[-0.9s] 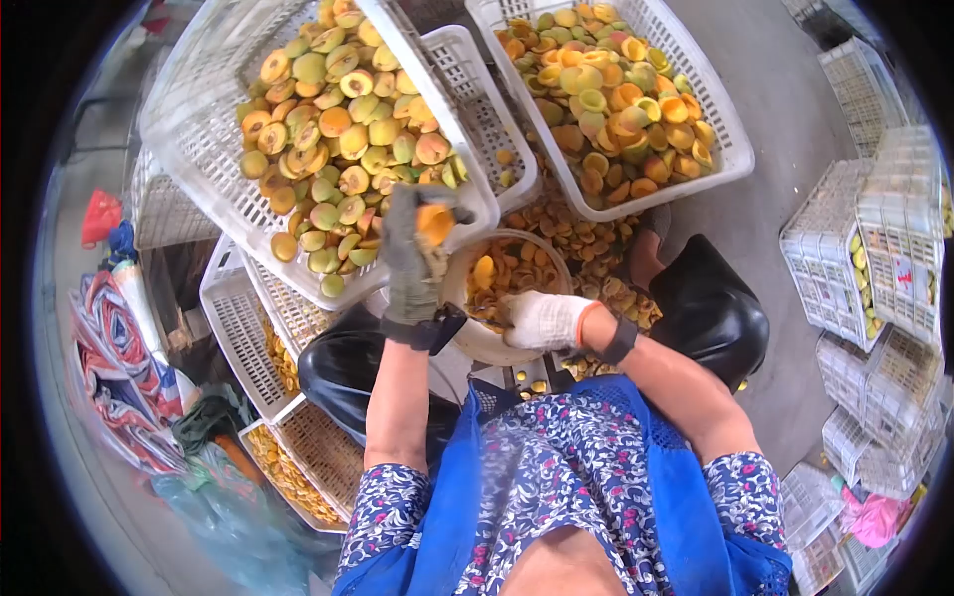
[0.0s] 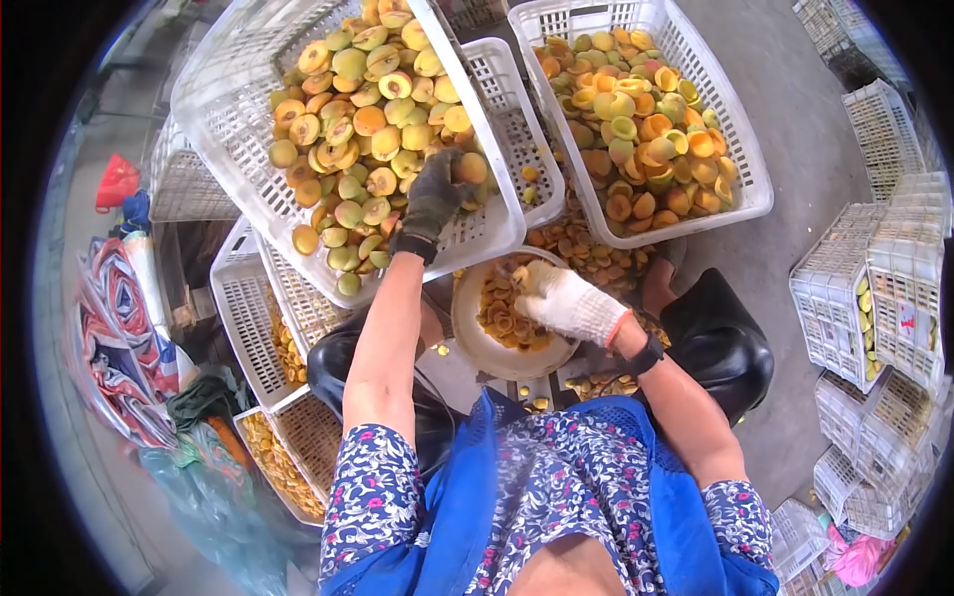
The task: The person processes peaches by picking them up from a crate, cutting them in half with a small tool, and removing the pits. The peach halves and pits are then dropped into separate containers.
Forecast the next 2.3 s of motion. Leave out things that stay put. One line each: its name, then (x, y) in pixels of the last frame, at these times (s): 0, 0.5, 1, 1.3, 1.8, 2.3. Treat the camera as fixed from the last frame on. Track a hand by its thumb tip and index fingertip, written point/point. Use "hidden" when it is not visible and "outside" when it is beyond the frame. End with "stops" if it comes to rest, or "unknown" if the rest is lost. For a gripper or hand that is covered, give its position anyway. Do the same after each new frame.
small wooden-handled pitting knife: (520, 276) (541, 198) (499, 190) (485, 197) (479, 186) (474, 194)
yellow-orange peach half: (470, 168) (478, 181) (445, 216) (430, 227) (204, 267) hidden
left hand: (472, 180)/(457, 157) (481, 199)/(475, 167) (469, 242)/(440, 185) (456, 251)/(429, 201) (211, 263)/(209, 249) (243, 246)/(238, 237)
right hand: (524, 300)/(520, 288) (526, 222)/(532, 200) (462, 237)/(472, 189) (452, 249)/(453, 198) (456, 206)/(460, 189) (456, 217)/(458, 200)

